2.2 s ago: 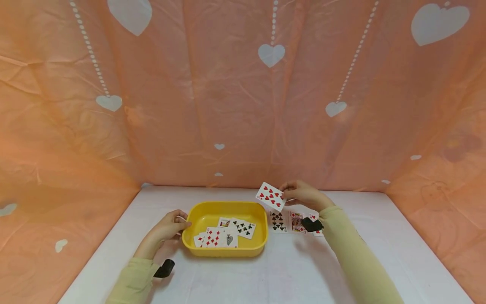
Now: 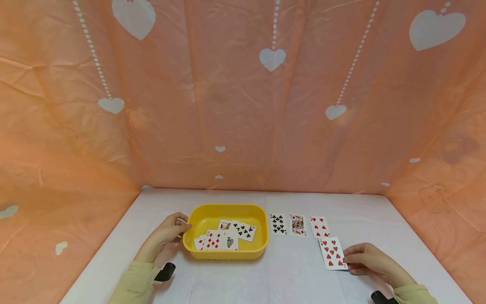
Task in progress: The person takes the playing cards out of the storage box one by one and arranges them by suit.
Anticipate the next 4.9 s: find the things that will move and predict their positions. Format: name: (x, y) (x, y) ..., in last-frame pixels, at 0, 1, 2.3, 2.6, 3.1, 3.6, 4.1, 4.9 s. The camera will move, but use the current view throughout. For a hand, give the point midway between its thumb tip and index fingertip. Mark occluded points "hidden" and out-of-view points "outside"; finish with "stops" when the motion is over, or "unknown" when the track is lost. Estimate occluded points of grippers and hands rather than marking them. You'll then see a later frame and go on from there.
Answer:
eight of diamonds playing card: (213, 241) (213, 241) (213, 241) (213, 241) (213, 241) (212, 241) (215, 237) (231, 215)
right hand: (339, 260) (340, 262) (246, 198) (222, 205) (213, 222) (213, 230) (218, 228) (232, 205)

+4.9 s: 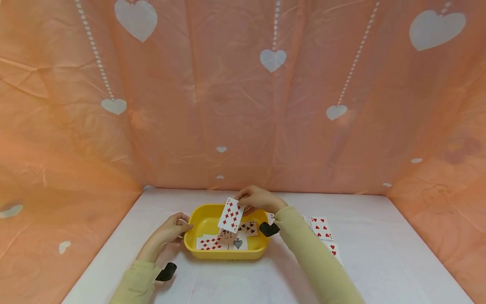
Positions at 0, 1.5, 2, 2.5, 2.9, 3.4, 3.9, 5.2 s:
eight of diamonds playing card: (232, 215) (304, 253) (306, 254) (306, 254) (306, 253) stops
right hand: (233, 205) (303, 241) (305, 244) (305, 244) (306, 244) (308, 242) (293, 215) (209, 223)

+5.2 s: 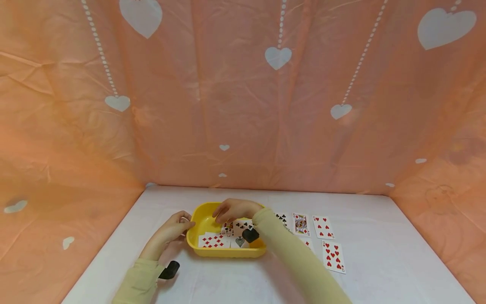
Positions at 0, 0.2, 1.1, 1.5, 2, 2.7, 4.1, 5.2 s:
ten of diamonds playing card: (213, 241) (213, 241) (217, 241) (220, 232) (249, 212) (308, 251) (321, 291) (317, 296)
right hand: (212, 221) (211, 226) (215, 240) (218, 225) (248, 203) (306, 236) (321, 277) (320, 256)

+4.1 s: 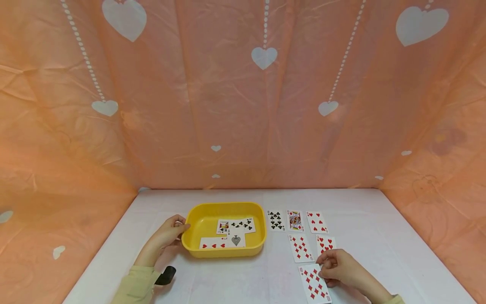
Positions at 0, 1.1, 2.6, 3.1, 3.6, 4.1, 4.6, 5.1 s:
ace of spades playing card: (236, 240) (236, 240) (236, 240) (236, 240) (236, 240) (231, 240) (232, 235) (241, 210)
right hand: (315, 271) (313, 250) (229, 211) (232, 217) (231, 223) (230, 230) (233, 226) (243, 201)

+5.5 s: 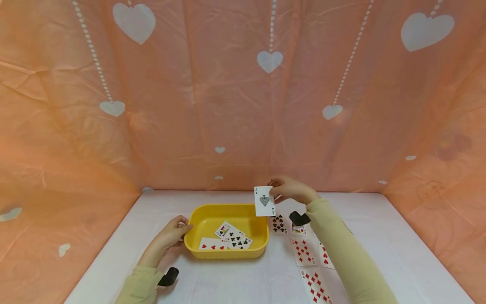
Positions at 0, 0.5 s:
ace of spades playing card: (264, 201) (314, 203)
right hand: (265, 193) (313, 193)

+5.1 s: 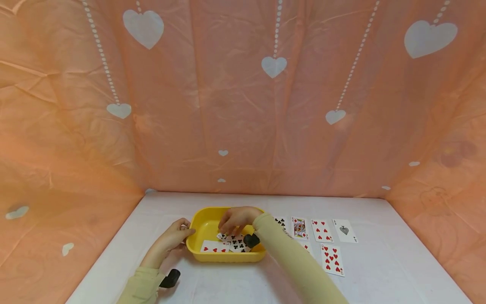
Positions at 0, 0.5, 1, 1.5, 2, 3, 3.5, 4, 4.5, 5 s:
three of hearts playing card: (215, 248) (215, 248) (217, 247) (218, 241) (233, 220) (312, 244) (330, 270) (350, 299) stops
right hand: (216, 232) (215, 238) (217, 240) (221, 235) (239, 219) (318, 245) unknown

